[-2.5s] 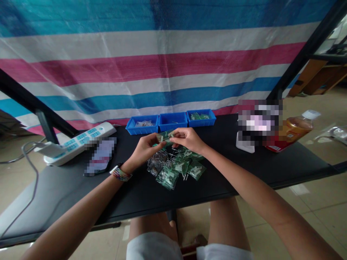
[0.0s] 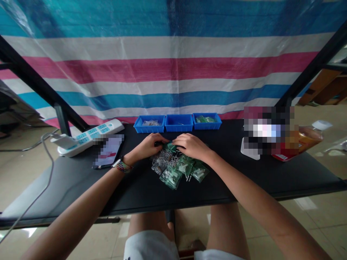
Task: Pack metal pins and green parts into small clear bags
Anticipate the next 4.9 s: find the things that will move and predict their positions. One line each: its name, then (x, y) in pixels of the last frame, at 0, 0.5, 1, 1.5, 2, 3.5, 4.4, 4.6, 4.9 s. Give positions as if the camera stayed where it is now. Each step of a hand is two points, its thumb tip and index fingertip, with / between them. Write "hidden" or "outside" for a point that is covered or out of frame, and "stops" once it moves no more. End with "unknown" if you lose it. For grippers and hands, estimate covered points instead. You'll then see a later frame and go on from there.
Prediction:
small clear bag of green parts: (170, 147) (173, 138) (173, 138) (169, 136) (175, 136) (206, 119) stops
thin metal pin: hidden hidden hidden hidden hidden (172, 141) (172, 140) (173, 139) (184, 124)
left hand: (162, 147)/(170, 144) (169, 144)/(169, 141) (167, 141)/(170, 131) (168, 140)/(163, 144) (168, 140)/(167, 147) (170, 143)/(168, 143) (169, 140)/(166, 143) (169, 140)/(166, 145) (160, 140)/(162, 141)
right hand: (177, 147)/(171, 147) (180, 136)/(177, 137) (172, 141)/(176, 140) (171, 142)/(170, 135) (177, 132)/(177, 131) (174, 144)/(174, 143) (175, 140)/(178, 138) (176, 141)/(180, 139) (186, 126)/(188, 126)

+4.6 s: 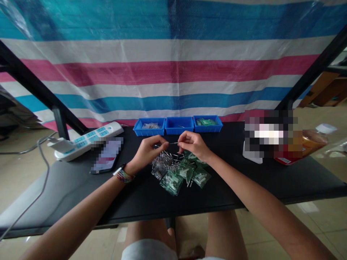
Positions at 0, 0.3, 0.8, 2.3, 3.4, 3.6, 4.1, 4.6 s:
thin metal pin: (173, 143) (184, 127) hidden hidden hidden hidden hidden hidden
thin metal pin: hidden hidden hidden (173, 143) (185, 126) hidden hidden hidden
left hand: (169, 144)/(166, 149) (160, 144)/(163, 145) (160, 147)/(160, 147) (171, 147)/(168, 146) (157, 148)/(159, 147) (157, 152)/(159, 151) (165, 145)/(163, 144) (169, 147)/(167, 146)
right hand: (176, 144)/(180, 143) (187, 129)/(189, 129) (197, 128)/(192, 130) (176, 140)/(178, 138) (191, 126)/(190, 125) (197, 127)/(195, 127) (178, 143)/(176, 141) (174, 144)/(175, 141)

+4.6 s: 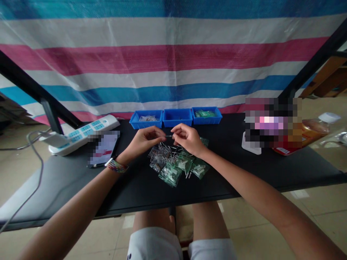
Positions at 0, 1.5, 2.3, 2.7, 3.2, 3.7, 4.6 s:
thin metal pin: (169, 136) (180, 118) hidden hidden hidden hidden hidden
thin metal pin: hidden hidden hidden (165, 139) (165, 135) (168, 135) (178, 117)
left hand: (167, 139)/(164, 138) (158, 142)/(163, 142) (154, 145)/(153, 145) (161, 142)/(159, 142) (164, 133)/(158, 143) (165, 137)/(163, 136) (162, 140)/(166, 140)
right hand: (172, 136)/(172, 134) (190, 114)/(189, 114) (184, 127)/(183, 130) (171, 138)/(170, 134) (169, 136)/(170, 137) (172, 134)/(173, 134) (183, 120)/(183, 121)

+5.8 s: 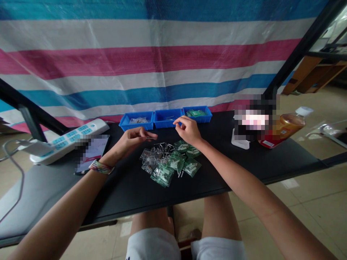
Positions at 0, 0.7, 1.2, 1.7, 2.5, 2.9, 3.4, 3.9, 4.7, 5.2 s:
thin metal pin: hidden (157, 139) (157, 141) (158, 136) (157, 136) (157, 137) (172, 114) hidden hidden hidden
left hand: (149, 138)/(143, 139) (157, 140)/(156, 140) (159, 142)/(154, 138) (156, 136)/(152, 141) (153, 137)/(151, 144) (154, 135)/(153, 144) (156, 144)/(157, 142) (155, 141)/(155, 142) (156, 138)/(154, 141) (155, 135)/(153, 145)
right hand: (177, 125)/(174, 127) (160, 142)/(159, 140) (158, 142)/(158, 143) (161, 133)/(164, 137) (158, 135)/(164, 137) (159, 139)/(164, 136) (175, 116)/(177, 117) (167, 133)/(166, 132) (160, 134)/(166, 141) (162, 137)/(163, 136)

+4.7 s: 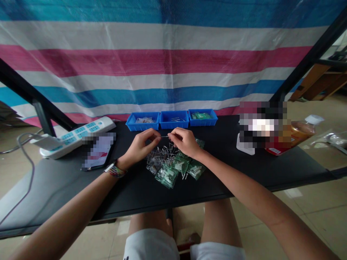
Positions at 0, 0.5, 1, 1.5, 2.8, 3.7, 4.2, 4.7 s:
thin metal pin: (164, 136) (164, 136) (176, 117) hidden hidden hidden hidden hidden
left hand: (162, 138)/(160, 141) (162, 135)/(159, 145) (162, 140)/(162, 144) (165, 148)/(170, 146) (162, 139)/(162, 136) (162, 137)/(160, 142) (162, 138)/(159, 142) (162, 137)/(159, 145)
right hand: (166, 135)/(172, 142) (168, 138)/(169, 137) (181, 121)/(180, 121) (174, 143)/(175, 144) (171, 140)/(173, 141) (168, 138)/(172, 137) stops

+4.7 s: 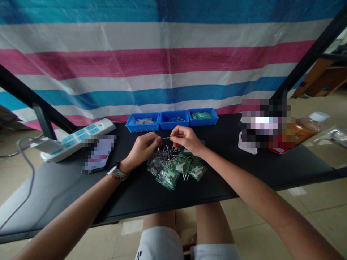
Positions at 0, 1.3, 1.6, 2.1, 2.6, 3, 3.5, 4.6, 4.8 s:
thin metal pin: hidden (178, 136) (168, 138) (166, 138) (167, 138) (167, 137) (180, 117) hidden hidden
left hand: (162, 138)/(159, 146) (164, 142)/(165, 141) (163, 141)/(164, 139) (162, 139)/(160, 143) (163, 141)/(162, 143) (163, 139)/(163, 145) (166, 146)/(170, 146) (163, 136)/(157, 139) (167, 142)/(161, 143)
right hand: (168, 139)/(173, 137) (183, 137)/(182, 137) (173, 139)/(171, 135) (169, 141)/(172, 137) (168, 136)/(171, 138) (170, 139)/(172, 137) (184, 120)/(185, 118) (169, 143)/(167, 146) (170, 141)/(166, 137)

